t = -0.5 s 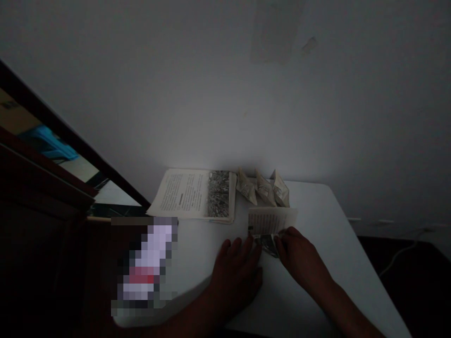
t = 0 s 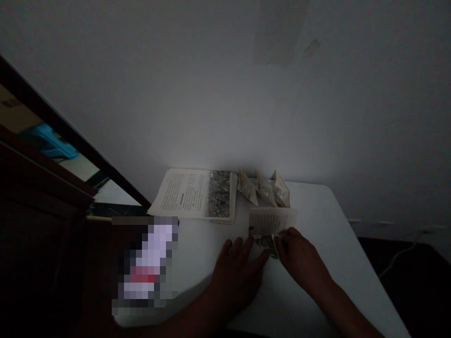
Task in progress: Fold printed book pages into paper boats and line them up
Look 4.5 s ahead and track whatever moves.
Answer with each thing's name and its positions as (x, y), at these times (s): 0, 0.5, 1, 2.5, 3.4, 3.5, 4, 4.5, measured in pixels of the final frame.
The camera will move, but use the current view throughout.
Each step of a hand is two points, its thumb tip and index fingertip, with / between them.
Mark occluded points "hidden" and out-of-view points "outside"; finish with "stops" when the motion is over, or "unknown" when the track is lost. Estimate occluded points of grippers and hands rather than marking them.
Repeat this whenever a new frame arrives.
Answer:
printed book page: (271, 232) (272, 232) (273, 234) (279, 241) (273, 245) (272, 257) (275, 277) (276, 268)
left hand: (258, 271)/(268, 252) (260, 271)/(263, 245) (261, 270)/(263, 245) (260, 270)/(262, 244) (252, 242)/(252, 240) (253, 241)/(251, 238) (247, 258)/(253, 258) (245, 261)/(251, 258)
right hand: (277, 237)/(277, 250) (270, 246)/(281, 251) (279, 257)/(288, 262) (293, 235)/(296, 239) (298, 242)/(295, 243) (303, 243)/(296, 243) (307, 268)/(287, 262) (307, 276)/(289, 267)

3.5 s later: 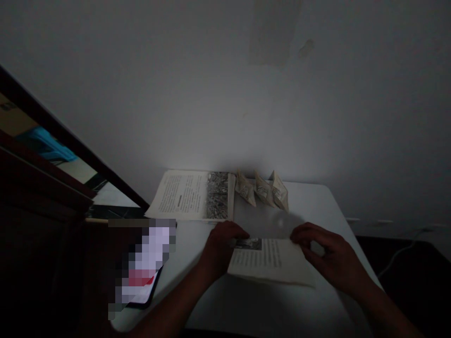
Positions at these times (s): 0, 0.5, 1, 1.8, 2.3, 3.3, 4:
printed book page: (270, 259) (273, 279) (275, 269) (274, 247) (271, 246) (265, 241) (263, 242)
left hand: (251, 243)/(249, 240) (245, 260)/(251, 260) (243, 263)/(250, 260) (249, 257)/(245, 257) stops
right hand: (300, 245)/(294, 245) (306, 269)/(285, 264) (306, 277)/(288, 269) (288, 264)/(285, 257) (288, 260)/(287, 259) (263, 260)/(268, 262) (264, 260)/(269, 262)

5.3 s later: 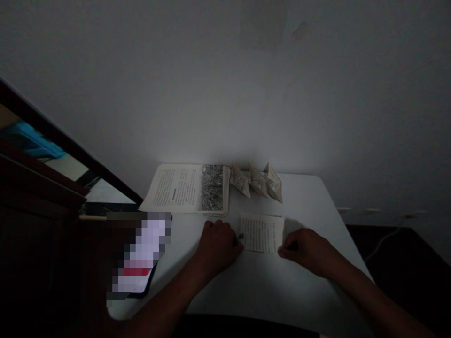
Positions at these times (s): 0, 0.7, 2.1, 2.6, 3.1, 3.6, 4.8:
printed book page: (261, 234) (259, 233) (261, 250) (257, 247) (256, 243) (254, 238) (260, 236)
left hand: (239, 244)/(233, 248) (235, 244)/(232, 241) (243, 250)/(238, 250) (242, 241)/(241, 242) (241, 239)/(241, 239) (233, 245)/(241, 238) (231, 245)/(241, 242)
right hand: (281, 250)/(287, 257) (280, 248)/(286, 250) (278, 273)/(268, 272) (270, 283)/(256, 273) (263, 280)/(255, 269) (260, 272)/(257, 269) (267, 241)/(272, 252)

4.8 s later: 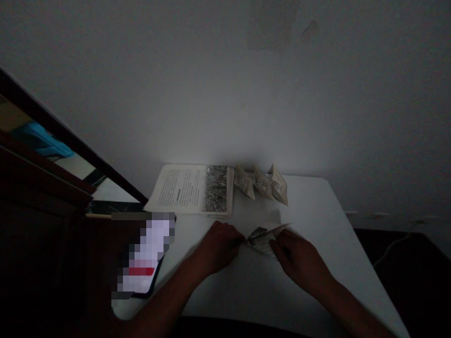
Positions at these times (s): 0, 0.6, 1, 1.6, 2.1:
printed book page: (265, 238) (267, 234) (266, 231) stops
left hand: (236, 247)/(246, 244) (256, 269)/(265, 253) (262, 271)/(266, 246) (264, 274)/(263, 247) (268, 275)/(268, 244)
right hand: (273, 244)/(278, 256) (273, 238)/(273, 247) (274, 235)/(276, 246) stops

